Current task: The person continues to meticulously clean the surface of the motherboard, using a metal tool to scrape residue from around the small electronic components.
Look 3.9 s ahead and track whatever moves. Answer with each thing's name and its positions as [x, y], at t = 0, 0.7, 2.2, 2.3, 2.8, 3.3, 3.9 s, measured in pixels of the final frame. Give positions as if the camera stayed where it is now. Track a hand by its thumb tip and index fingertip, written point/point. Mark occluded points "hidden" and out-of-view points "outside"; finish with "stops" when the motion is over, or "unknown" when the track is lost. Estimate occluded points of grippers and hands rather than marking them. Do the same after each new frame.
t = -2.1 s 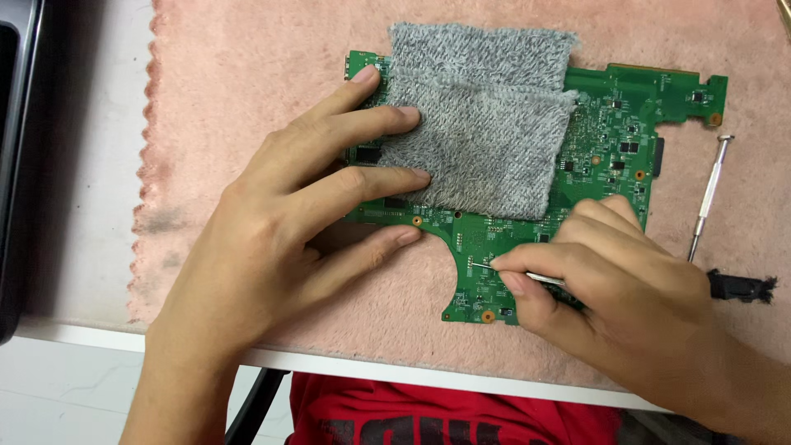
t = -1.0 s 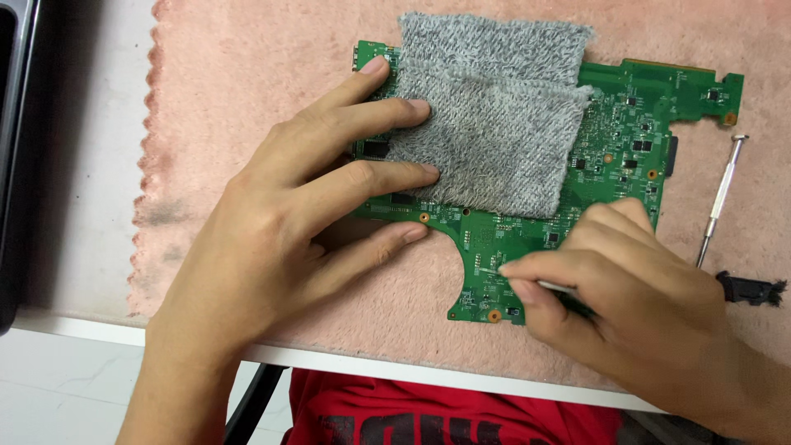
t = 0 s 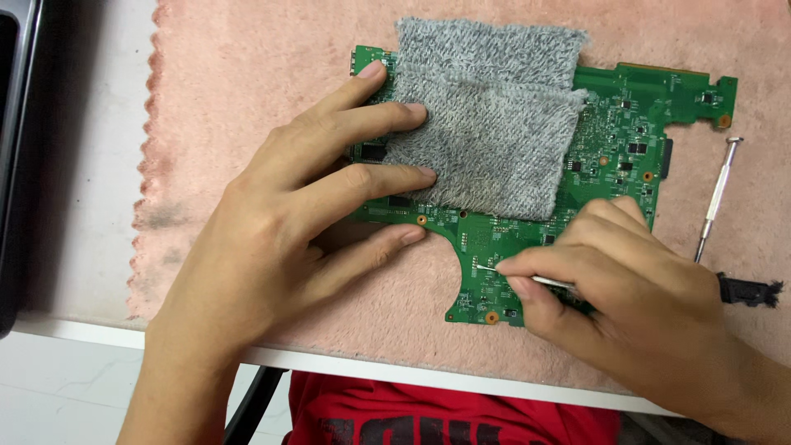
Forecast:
silver precision screwdriver with broad cap: [544, 281] [547, 279] [502, 255] [497, 258] [530, 262] outside [697, 178]
left hand: [418, 227]/[426, 191] [418, 229]/[422, 190] [410, 250]/[426, 203] [411, 251]/[429, 204] [424, 250]/[435, 202] [417, 237]/[429, 177] [493, 327]/[479, 297]
right hand: [515, 276]/[508, 272] [519, 274]/[509, 268] [487, 267]/[468, 246] [484, 271]/[468, 258] [509, 280]/[495, 262] outside [699, 212]/[724, 216]

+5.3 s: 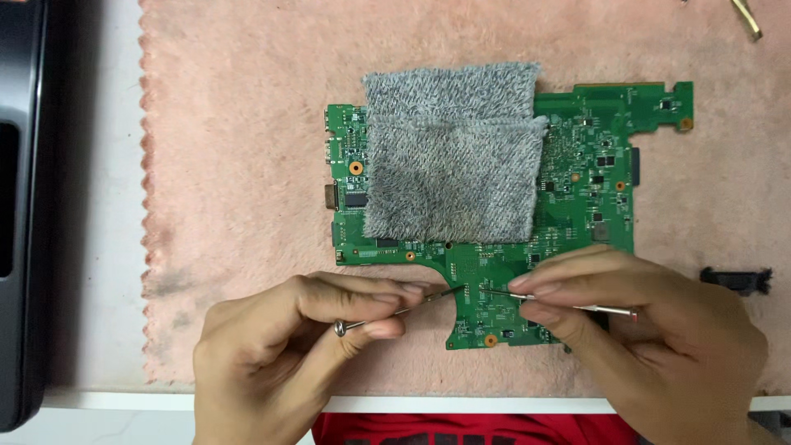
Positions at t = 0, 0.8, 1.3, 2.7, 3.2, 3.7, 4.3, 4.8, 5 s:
silver precision screwdriver with broad cap: [398, 310] [395, 307] [318, 270] [308, 258] [303, 250] stops
slim silver precision screwdriver: [566, 304] [560, 307] [567, 294] [536, 300] [531, 297] stops
left hand: [383, 324]/[389, 318] [383, 320]/[390, 317] [320, 288]/[359, 281] [386, 260]/[342, 190] stops
right hand: [533, 304]/[536, 287] [520, 307]/[519, 295] [527, 299]/[510, 275] [508, 307]/[491, 290] [499, 295]/[485, 283] [504, 289]/[488, 281] [499, 291]/[491, 282] [501, 289]/[489, 278] [500, 287]/[484, 277]

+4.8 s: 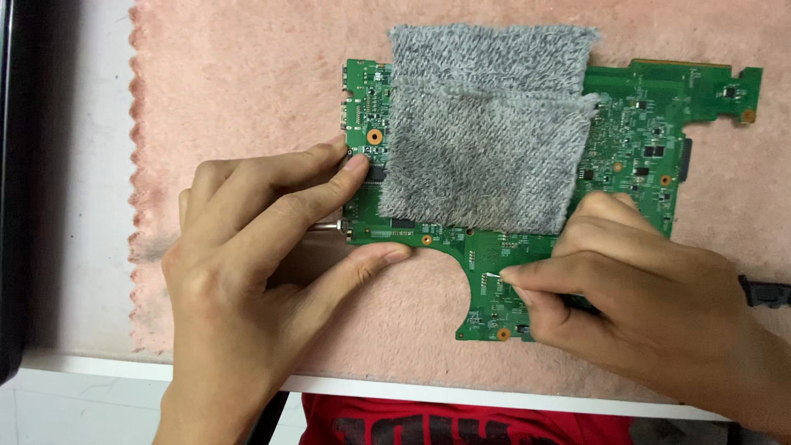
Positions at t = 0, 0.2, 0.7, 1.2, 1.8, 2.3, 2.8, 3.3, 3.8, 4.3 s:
silver precision screwdriver with broad cap: [316, 226] [316, 227] [316, 229] [320, 232] [295, 225] [295, 223] [297, 237] [304, 242] [307, 246] [304, 252]
slim silver precision screwdriver: [560, 294] [555, 295] [556, 295] [593, 290] [692, 219] [622, 279] [580, 287] [574, 285] [570, 282] [574, 278]
left hand: [403, 242]/[360, 162] [402, 241]/[360, 162] [401, 242]/[359, 166] [404, 255]/[371, 167] [392, 255]/[343, 155] [378, 229]/[356, 181] [376, 226]/[351, 169] [379, 224]/[357, 185] [382, 222]/[357, 190] [377, 226]/[352, 195]
right hand: [523, 282]/[511, 270] [522, 280]/[507, 268] [519, 281]/[511, 277] [534, 284]/[531, 270] [633, 216]/[635, 210] [564, 263]/[557, 263] [532, 268]/[534, 276] [529, 264]/[535, 275] [529, 262]/[533, 268] [538, 269]/[530, 268]

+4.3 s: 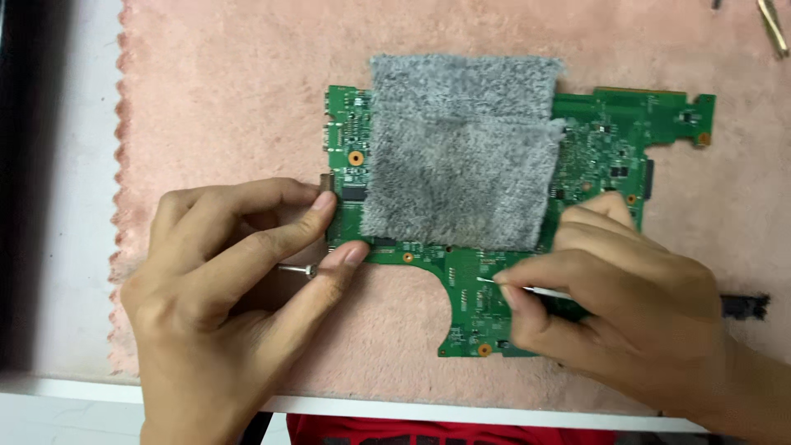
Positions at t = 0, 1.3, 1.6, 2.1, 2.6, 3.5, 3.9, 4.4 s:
slim silver precision screwdriver: [546, 292] [534, 304] [530, 300] [529, 301] [538, 291] [526, 296] [529, 295] [541, 293]
right hand: [513, 283]/[505, 282] [500, 291]/[502, 298] [503, 291]/[500, 299] [498, 277]/[507, 299] [500, 289]/[493, 281] [484, 282]/[485, 288] [491, 282]/[487, 283] [508, 276]/[502, 285]

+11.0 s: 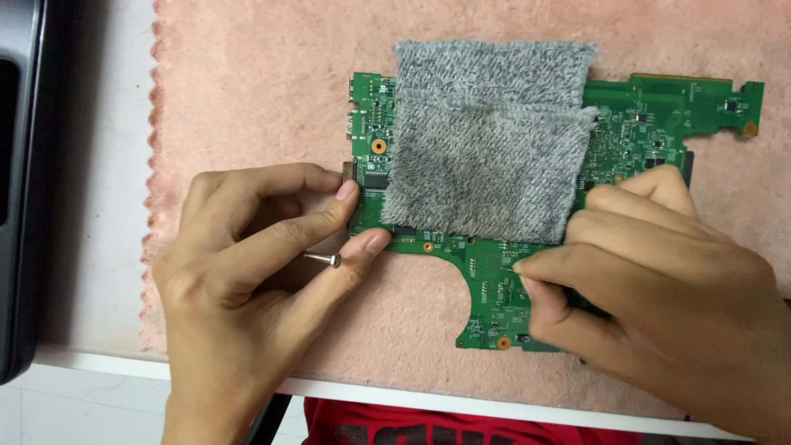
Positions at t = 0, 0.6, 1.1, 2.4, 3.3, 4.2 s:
slim silver precision screwdriver: [564, 286] [568, 284] [570, 284] [558, 279] [568, 280] [697, 236]
right hand: [533, 255]/[545, 290] [539, 245]/[541, 281] [541, 244]/[545, 282] [535, 242]/[533, 276] [534, 244]/[539, 280] [620, 223]/[622, 196]

